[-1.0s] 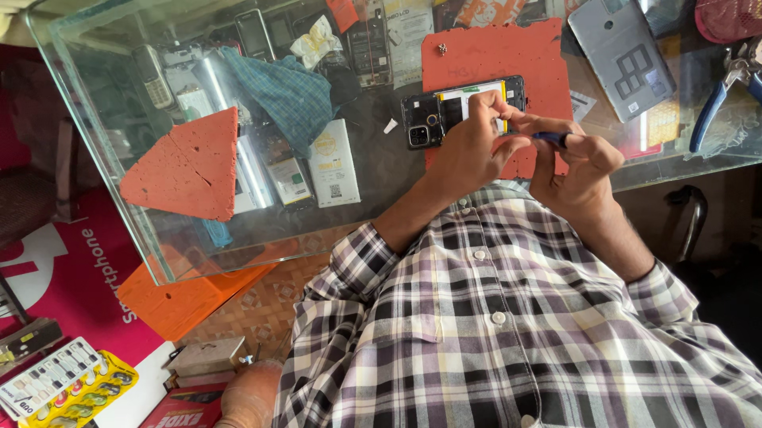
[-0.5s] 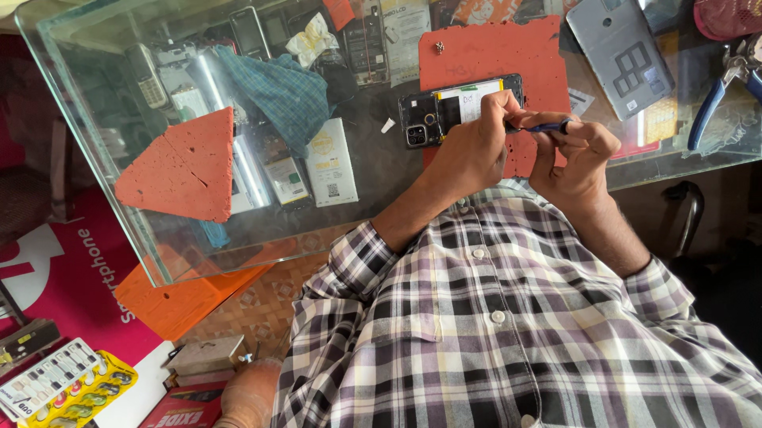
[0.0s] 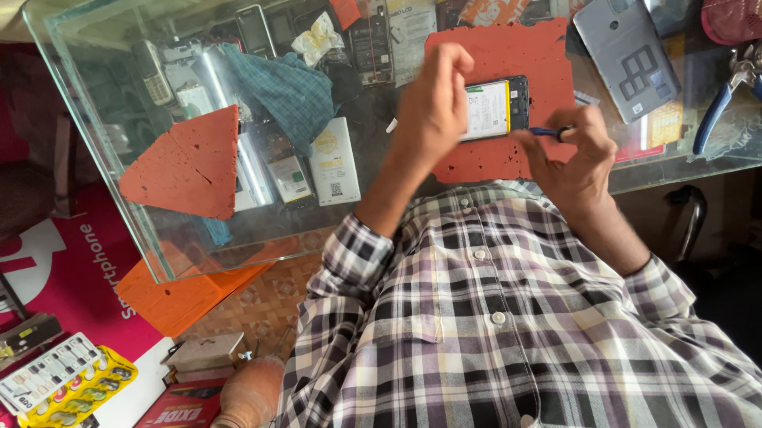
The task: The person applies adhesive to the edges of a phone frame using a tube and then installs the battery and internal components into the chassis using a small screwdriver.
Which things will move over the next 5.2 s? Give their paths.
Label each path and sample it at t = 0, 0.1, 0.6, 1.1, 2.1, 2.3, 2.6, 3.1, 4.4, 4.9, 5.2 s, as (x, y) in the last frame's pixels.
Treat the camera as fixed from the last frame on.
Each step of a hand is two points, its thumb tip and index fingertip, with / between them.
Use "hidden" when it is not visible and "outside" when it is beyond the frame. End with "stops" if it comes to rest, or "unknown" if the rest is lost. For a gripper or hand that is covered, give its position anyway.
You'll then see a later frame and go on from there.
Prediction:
small blue screwdriver: (545, 132) (536, 127) (547, 128) (545, 113) (545, 117) (558, 117) (561, 113) (538, 153) (437, 132) (422, 123) (413, 103)
left hand: (459, 78)/(458, 61) (440, 53)/(439, 43) (442, 73)/(457, 61) (444, 51)/(437, 53) (440, 50)/(437, 50) (439, 50)/(431, 49) (442, 73)/(435, 68) (478, 154)/(453, 136) (428, 127)/(397, 111) (420, 122)/(386, 104) (402, 123)/(379, 90)
right hand: (519, 133)/(565, 128) (529, 135)/(564, 128) (521, 132)/(572, 119) (532, 121)/(564, 107) (536, 131)/(573, 117) (536, 126)/(580, 113) (543, 118)/(587, 108) (528, 156)/(586, 136) (450, 135)/(429, 114) (432, 124)/(420, 98) (427, 100)/(407, 73)

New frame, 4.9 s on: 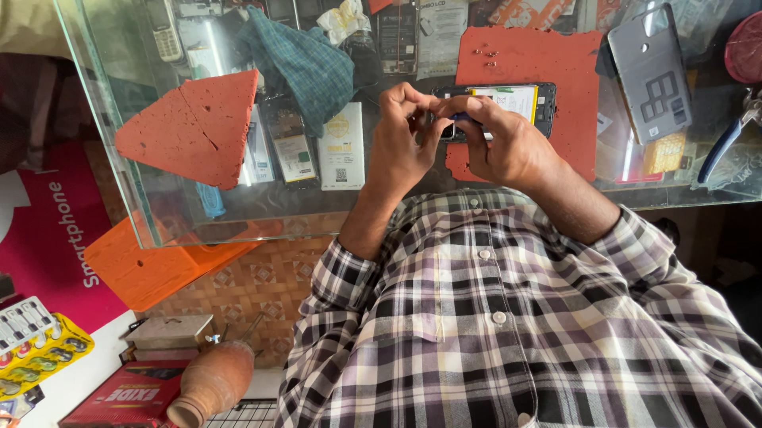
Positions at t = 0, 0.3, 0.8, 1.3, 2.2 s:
small blue screwdriver: (457, 118) (447, 98) (448, 99) (444, 100) (453, 102)
opened black smartphone with exposed battery: (494, 106) (496, 105) (496, 106) (496, 107) (510, 106)
left hand: (446, 119)/(416, 96) (427, 118)/(412, 81) (425, 120)/(412, 85) (423, 121)/(412, 87) (462, 150)/(440, 75)
right hand: (463, 121)/(464, 91) (459, 97)/(449, 66) (457, 99)/(450, 77) (453, 101)/(449, 78) (459, 108)/(461, 84)

